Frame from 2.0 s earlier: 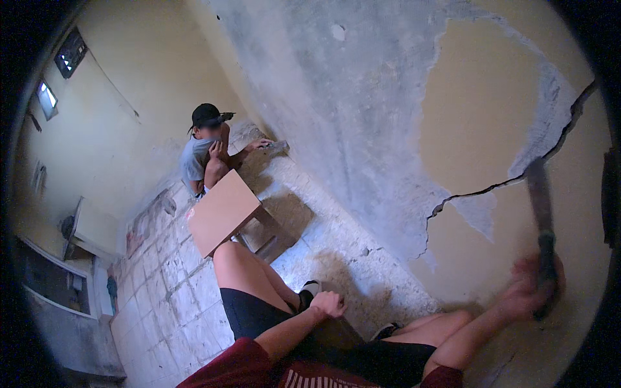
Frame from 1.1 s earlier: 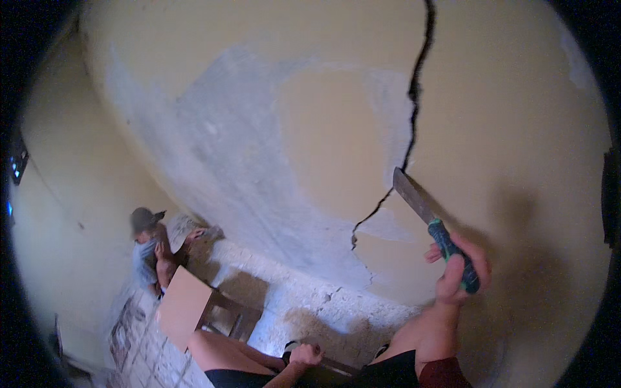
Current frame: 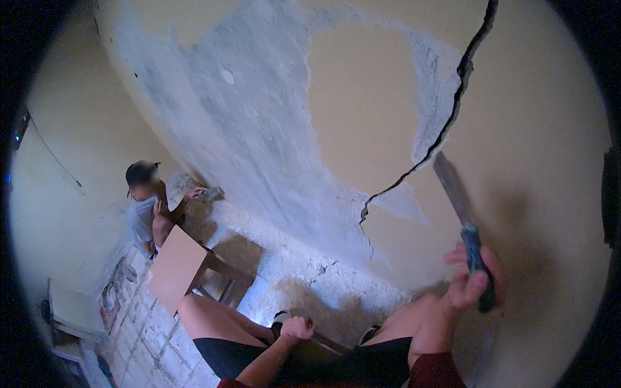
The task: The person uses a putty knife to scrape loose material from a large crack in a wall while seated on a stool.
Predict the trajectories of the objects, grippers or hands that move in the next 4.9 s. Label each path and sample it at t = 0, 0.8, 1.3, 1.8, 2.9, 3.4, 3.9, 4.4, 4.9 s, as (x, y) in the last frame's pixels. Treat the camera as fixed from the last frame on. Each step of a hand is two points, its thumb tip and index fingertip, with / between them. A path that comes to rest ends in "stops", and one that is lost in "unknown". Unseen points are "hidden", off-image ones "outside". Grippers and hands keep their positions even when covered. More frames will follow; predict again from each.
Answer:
putty knife with green and black handle: (469, 228) (467, 212) (463, 212) (476, 227) (452, 208) (451, 210) (459, 212) (418, 213) (447, 213)
right hand: (469, 266)/(468, 241) (474, 229)/(484, 220) (488, 247)/(491, 220) (488, 223)/(499, 223) (470, 237)/(489, 231) (467, 240)/(487, 235) (463, 236)/(481, 226) (435, 236)/(452, 227) (453, 244)/(477, 240)

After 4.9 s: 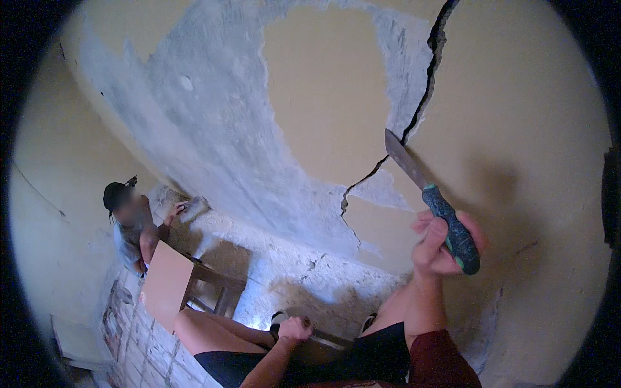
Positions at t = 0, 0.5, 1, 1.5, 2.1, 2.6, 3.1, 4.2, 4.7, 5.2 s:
putty knife with green and black handle: (431, 195) (440, 202) (447, 209) (444, 212) (449, 201) (452, 206) (438, 194) (442, 194) (458, 206) (443, 193)
right hand: (441, 229)/(468, 221) (449, 238)/(473, 231) (451, 241)/(477, 230) (445, 239)/(472, 231) (452, 230)/(475, 219) (461, 233)/(480, 219) (462, 225)/(479, 215) (457, 226)/(480, 214) (478, 237)/(496, 230) (468, 222)/(476, 215)

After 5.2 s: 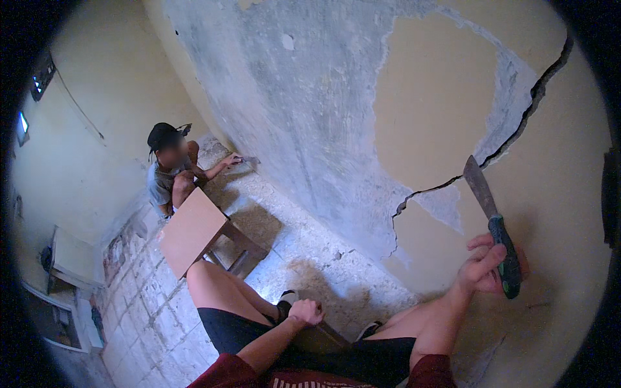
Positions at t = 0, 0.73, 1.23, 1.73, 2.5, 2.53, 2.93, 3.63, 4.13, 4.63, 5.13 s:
putty knife with green and black handle: (495, 221) (490, 228) (461, 215) (499, 235) (487, 215) (484, 218) (494, 230) (499, 236) (456, 212) (497, 210) (502, 203)
right hand: (509, 253)/(515, 250) (496, 259)/(513, 257) (471, 239)/(492, 246) (484, 256)/(501, 254) (485, 246)/(506, 254) (481, 246)/(502, 253) (481, 246)/(503, 251) (485, 256)/(498, 253) (453, 224)/(470, 220) (530, 257)/(513, 222) (509, 277)/(517, 236)

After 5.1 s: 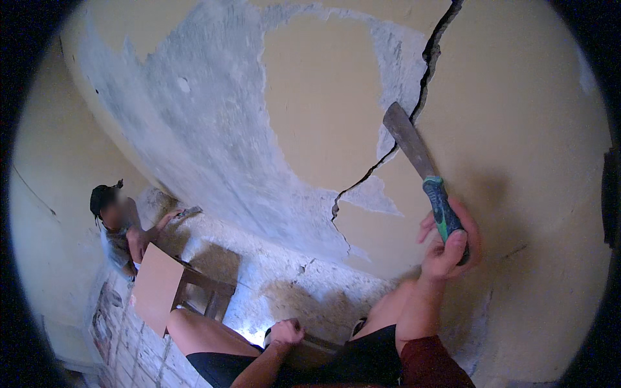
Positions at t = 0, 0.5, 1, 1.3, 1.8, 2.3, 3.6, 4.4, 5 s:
putty knife with green and black handle: (432, 181) (433, 178) (452, 178) (430, 174) (460, 181) (441, 181) (434, 190) (424, 182) (425, 185)
right hand: (462, 252)/(460, 208) (475, 243)/(469, 206) (482, 253)/(476, 207) (468, 238)/(461, 198) (476, 258)/(479, 213) (456, 241)/(445, 202) (463, 252)/(457, 218) (432, 221)/(448, 215) (434, 221)/(450, 209)

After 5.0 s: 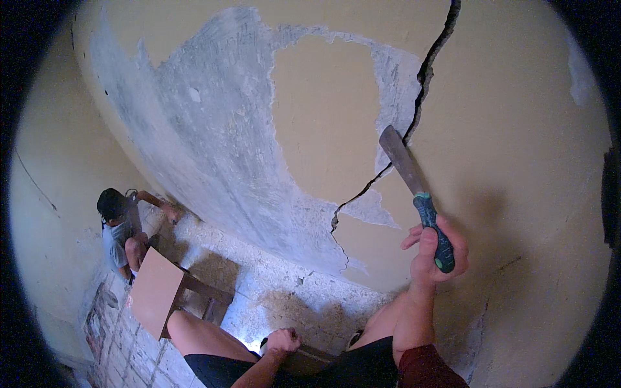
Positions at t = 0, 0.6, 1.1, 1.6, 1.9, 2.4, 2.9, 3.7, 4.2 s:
putty knife with green and black handle: (421, 198) (422, 197) (453, 202) (420, 199) (418, 198) (451, 206) (398, 193) (410, 193) (420, 191)
right hand: (428, 232)/(444, 221) (432, 231)/(442, 219) (447, 238)/(455, 220) (428, 233)/(438, 210) (431, 239)/(441, 214) (451, 258)/(465, 228) (417, 217)/(421, 202) (407, 230)/(420, 206) (421, 230)/(438, 203)

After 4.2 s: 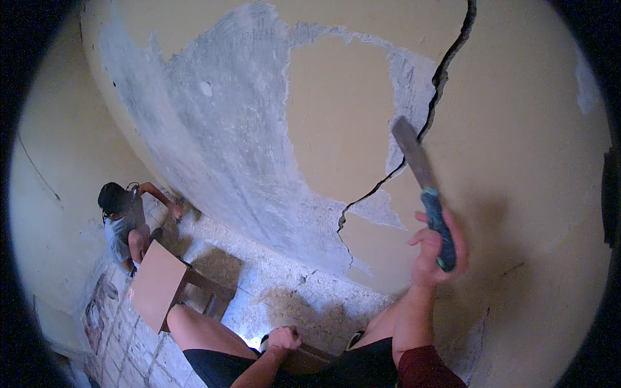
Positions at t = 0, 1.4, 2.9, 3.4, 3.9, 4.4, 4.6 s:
putty knife with green and black handle: (429, 193) (440, 190) (431, 198) (428, 198) (445, 204) (437, 212) (423, 204)
right hand: (429, 232)/(446, 206) (460, 240)/(465, 215) (439, 236)/(445, 215) (435, 237)/(444, 212) (446, 247)/(456, 223) (438, 262)/(448, 231) (430, 241)/(438, 219)

